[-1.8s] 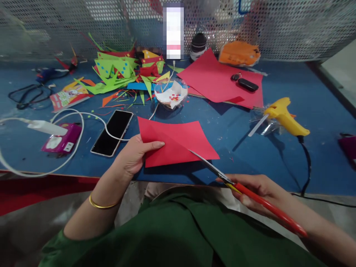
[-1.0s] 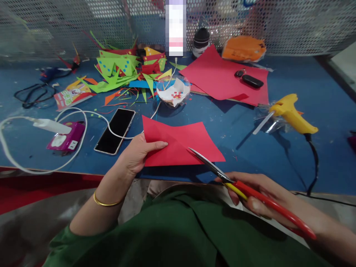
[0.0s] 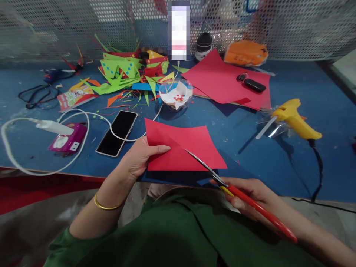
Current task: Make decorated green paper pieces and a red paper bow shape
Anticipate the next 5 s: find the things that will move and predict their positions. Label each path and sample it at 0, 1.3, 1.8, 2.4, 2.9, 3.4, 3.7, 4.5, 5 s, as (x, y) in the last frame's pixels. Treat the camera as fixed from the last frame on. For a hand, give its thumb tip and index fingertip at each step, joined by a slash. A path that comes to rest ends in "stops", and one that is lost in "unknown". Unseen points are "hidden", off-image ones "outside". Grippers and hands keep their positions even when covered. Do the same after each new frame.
small red paper sheet: (184, 148) (185, 151) (185, 152) (182, 150) (184, 151) (185, 154) (186, 154) (171, 149) (177, 143)
scissors with red and yellow handles: (230, 189) (221, 186) (221, 188) (220, 187) (222, 186) (222, 186) (221, 186) (231, 185) (239, 184)
left hand: (173, 147)/(170, 135) (173, 150)/(172, 140) (173, 151)/(173, 141) (173, 151)/(172, 139) (170, 143)/(170, 135) (173, 145)/(173, 139) (173, 146)/(173, 140) (163, 138)/(163, 131) (175, 127)/(174, 124)
right hand: (225, 201)/(207, 189) (217, 202)/(209, 192) (215, 198)/(210, 201) (214, 197)/(204, 191) (218, 199)/(208, 190) unknown

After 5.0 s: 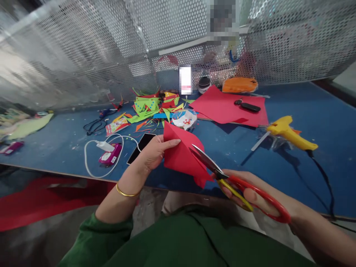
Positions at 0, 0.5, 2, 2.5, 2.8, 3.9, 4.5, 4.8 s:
small red paper sheet: (185, 153) (189, 152) (184, 150) (184, 154) (185, 155) (207, 158) (201, 158) (201, 158)
scissors with red and yellow handles: (229, 181) (235, 186) (227, 194) (221, 195) (219, 197) hidden (226, 173) (226, 173)
left hand: (182, 141)/(182, 140) (189, 141)/(187, 138) (184, 146)/(183, 138) (185, 150)/(184, 141) (184, 151)/(184, 143) (196, 155)/(196, 151) (194, 153)/(194, 149) (193, 152)/(194, 149)
right hand: (246, 194)/(215, 183) (259, 200)/(230, 201) (253, 213)/(213, 202) (235, 219)/(216, 208) (225, 222)/(210, 205) unknown

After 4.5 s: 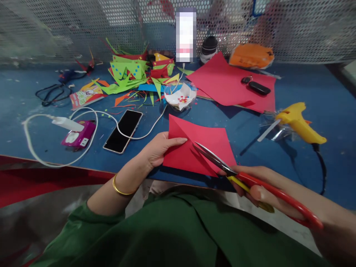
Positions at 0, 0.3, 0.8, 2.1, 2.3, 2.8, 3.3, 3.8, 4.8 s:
small red paper sheet: (197, 147) (197, 146) (197, 148) (198, 148) (198, 150) (198, 152) stops
scissors with red and yellow handles: (239, 177) (239, 177) (237, 175) (229, 175) stops
right hand: (284, 193)/(238, 201) (298, 201)/(238, 200) (245, 186)/(233, 194) (225, 190)/(223, 189) (223, 194)/(223, 189) (229, 201)/(224, 194) (228, 199)/(225, 193) (228, 203)/(222, 187) (225, 196)/(219, 186)

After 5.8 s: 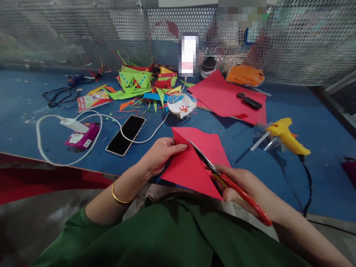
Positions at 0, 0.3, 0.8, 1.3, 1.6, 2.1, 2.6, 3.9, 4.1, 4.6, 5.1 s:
small red paper sheet: (196, 159) (198, 163) (201, 162) (200, 164) (195, 159) (189, 148) (192, 126) (186, 148) stops
scissors with red and yellow handles: (221, 177) (220, 177) (220, 176) (221, 177) (239, 186) hidden (249, 111) (230, 152) (231, 150) (261, 177) (271, 196)
left hand: (191, 146)/(190, 146) (191, 147)/(190, 145) (189, 140)/(190, 144) (191, 142)/(190, 145) (186, 138)/(185, 140) (207, 128)/(207, 124) (185, 86)/(190, 86) (203, 155)/(196, 153) (200, 155)/(194, 154) stops
right hand: (221, 197)/(215, 187) (213, 190)/(207, 178) (214, 190)/(206, 179) (214, 191)/(206, 180) (243, 208)/(232, 195) (242, 103)/(246, 63) (223, 127)/(223, 111) (211, 158)/(215, 147) (214, 156)/(216, 146) (260, 200)/(246, 182) (276, 226)/(270, 210)

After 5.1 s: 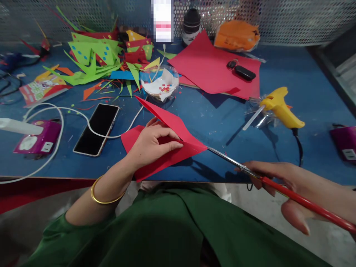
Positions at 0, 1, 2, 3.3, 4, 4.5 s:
small red paper sheet: (166, 138) (170, 127) (164, 141) (163, 144) (164, 138) (164, 138)
scissors with red and yellow handles: (263, 180) (228, 153) (228, 153) (228, 159) (240, 218) (230, 207)
left hand: (183, 143)/(179, 145) (185, 146)/(181, 142) (178, 153)/(178, 154) (186, 166)/(184, 165) (192, 154)/(191, 153) (194, 155)/(191, 153)
right hand: (266, 208)/(260, 193) (190, 152)/(189, 141) (184, 161)/(185, 149) (233, 170)/(229, 147) (259, 245)/(220, 194) (233, 222)/(211, 185)

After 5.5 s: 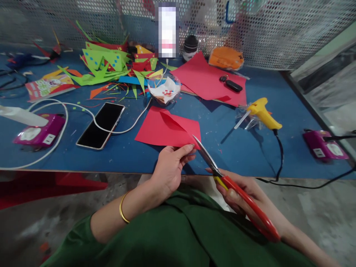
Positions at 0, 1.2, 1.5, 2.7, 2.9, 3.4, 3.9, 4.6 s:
scissors with red and yellow handles: (224, 181) (221, 178) (222, 179) (224, 179) (223, 178) (222, 177) stops
left hand: (193, 145)/(191, 144) (194, 144)/(191, 142) (193, 144)/(191, 142) (195, 144)/(192, 145) (189, 139)/(186, 141) stops
right hand: (222, 189)/(206, 178) (224, 193)/(209, 171) (219, 188)/(206, 172) (217, 188)/(203, 175) (217, 187)/(203, 177) (218, 192)/(221, 195) (212, 183)/(201, 171) (216, 183)/(203, 173)

